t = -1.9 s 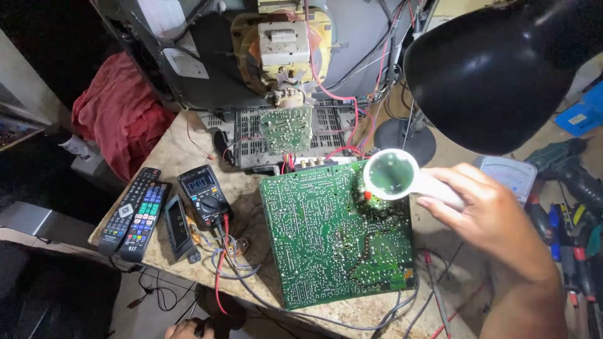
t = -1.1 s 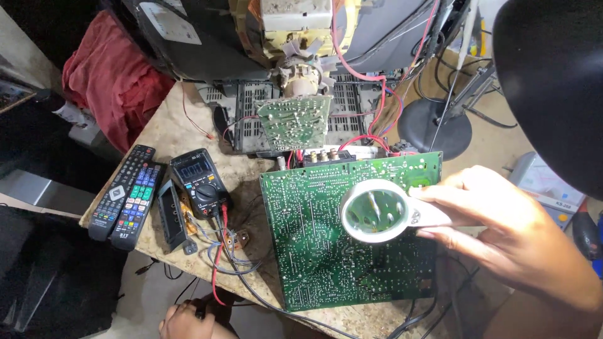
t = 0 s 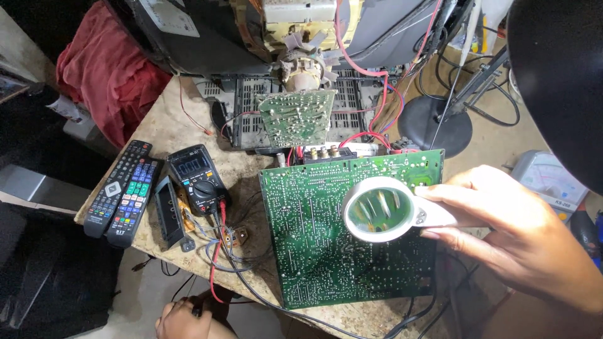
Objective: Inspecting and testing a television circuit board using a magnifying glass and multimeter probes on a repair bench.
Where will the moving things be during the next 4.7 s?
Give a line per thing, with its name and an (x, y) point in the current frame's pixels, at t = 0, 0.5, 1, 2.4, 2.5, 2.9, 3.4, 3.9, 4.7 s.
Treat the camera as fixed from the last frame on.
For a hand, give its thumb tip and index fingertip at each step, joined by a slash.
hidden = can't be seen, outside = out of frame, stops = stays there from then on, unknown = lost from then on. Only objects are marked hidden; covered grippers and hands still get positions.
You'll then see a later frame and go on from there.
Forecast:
white magnifying glass: (412, 211) (420, 213) (428, 213) (432, 225) stops
right hand: (435, 240)/(424, 194) (444, 242)/(432, 197) (451, 241)/(437, 197) (458, 253)/(439, 209) stops

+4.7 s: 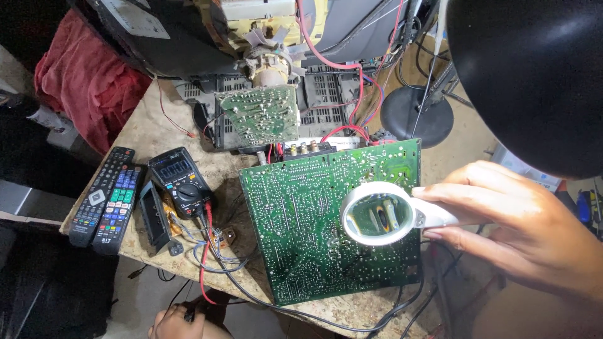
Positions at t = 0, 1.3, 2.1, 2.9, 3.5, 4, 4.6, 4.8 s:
white magnifying glass: (411, 214) (404, 220) (401, 234) (411, 228) stops
right hand: (439, 238)/(415, 198) (433, 241)/(412, 200) (429, 257)/(404, 219) (439, 252)/(414, 212) (437, 252)/(415, 210) stops

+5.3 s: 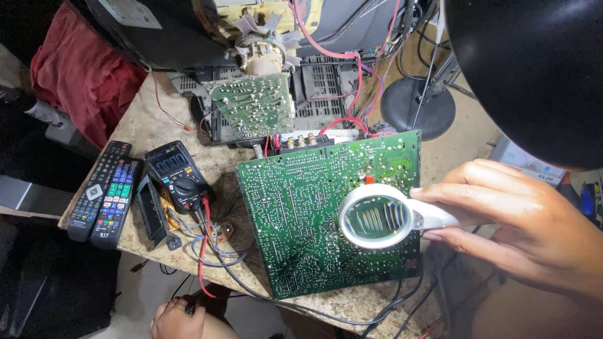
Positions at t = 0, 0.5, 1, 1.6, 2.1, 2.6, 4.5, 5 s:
white magnifying glass: (408, 216) (411, 215) (403, 217) (386, 279) (511, 278) (505, 281) (537, 323) (537, 323)
black power plug with cord: (190, 306) (190, 307) (189, 306) (189, 307) (193, 308) (200, 307) (210, 300) (229, 300)
left hand: (201, 304)/(192, 305) (202, 303)/(190, 305) (200, 303)/(191, 304) (200, 304)/(196, 307) (203, 306)/(197, 305) (210, 302)/(204, 308) (218, 303)/(209, 304) (239, 307)/(228, 312)
right hand: (438, 240)/(416, 198) (440, 238)/(418, 197) (434, 240)/(410, 198) (402, 283)/(387, 251) (508, 294)/(521, 268) (501, 291)/(516, 269) outside/(340, 323) outside

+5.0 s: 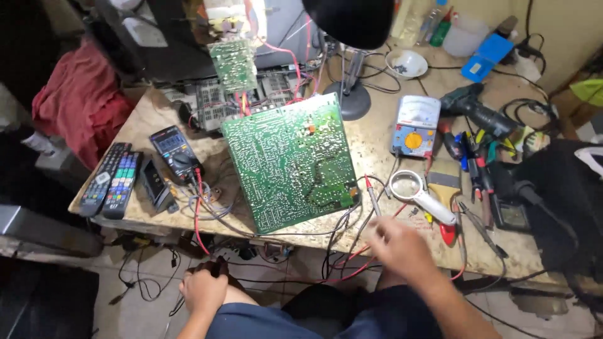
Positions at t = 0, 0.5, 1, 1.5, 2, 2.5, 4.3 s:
red-tipped multimeter probe: (374, 202) (392, 193) (359, 113) (354, 129) (354, 133) (357, 132) (348, 142)
black power plug with cord: (215, 268) (195, 265) (190, 272) (199, 249) (184, 271) (179, 274) (195, 267)
left hand: (224, 271)/(215, 282) (206, 264)/(204, 271) (197, 270)/(189, 278) (215, 248)/(202, 255) (189, 274)/(187, 282) (185, 277)/(181, 283) (196, 262)/(196, 269)
right hand: (364, 238)/(367, 240) (393, 201)/(386, 192) (355, 127)/(355, 115) (357, 139)/(356, 127) (353, 142)/(355, 130) (357, 140)/(356, 128) (349, 150)/(347, 138)

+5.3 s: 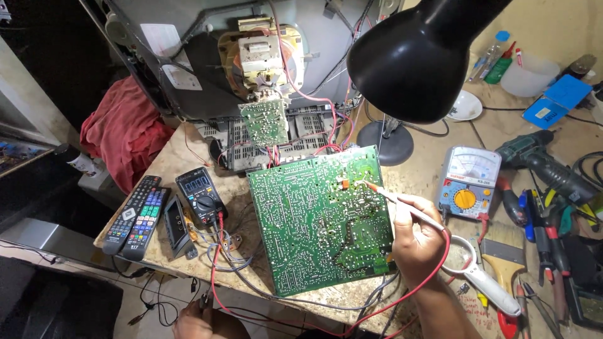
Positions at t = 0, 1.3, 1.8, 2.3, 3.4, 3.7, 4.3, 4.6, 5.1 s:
red-tipped multimeter probe: (402, 204) (395, 223) (396, 218) (395, 217) (394, 216) (401, 211) (401, 212) (400, 214) (395, 214)
black power plug with cord: (205, 306) (205, 304) (204, 303) (205, 304) (193, 305) (171, 287) (170, 283) hidden hidden
left hand: (210, 300)/(205, 307) (209, 299)/(203, 309) (208, 302)/(202, 305) (209, 299)/(205, 310) (209, 306)/(192, 312) (171, 295)/(175, 300) (170, 284)/(171, 283) (172, 283)/(171, 298) (197, 320)/(193, 325)
right hand: (404, 210)/(403, 198) (396, 223)/(386, 221) (396, 218)/(391, 217) (392, 217)/(389, 213) (392, 217)/(387, 212) (400, 211)/(397, 207) (399, 212)/(398, 208) (398, 216)/(395, 209) (393, 215)/(391, 211)

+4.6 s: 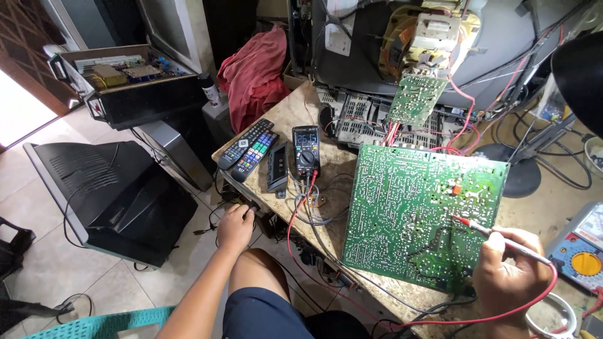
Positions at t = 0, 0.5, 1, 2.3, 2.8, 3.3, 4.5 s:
red-tipped multimeter probe: (501, 239) (495, 237) (495, 239) (496, 237) (496, 236) (495, 239) (482, 217)
left hand: (249, 212)/(245, 223) (257, 250)/(252, 252) (273, 252)/(268, 254) (269, 254)/(275, 252) (276, 249)/(272, 249) stops
right hand: (498, 240)/(497, 233) (494, 237)/(491, 232) (493, 237)/(490, 232) (494, 237)/(491, 232) (492, 234)/(491, 232) (492, 238)/(490, 233) (481, 222)/(482, 210)

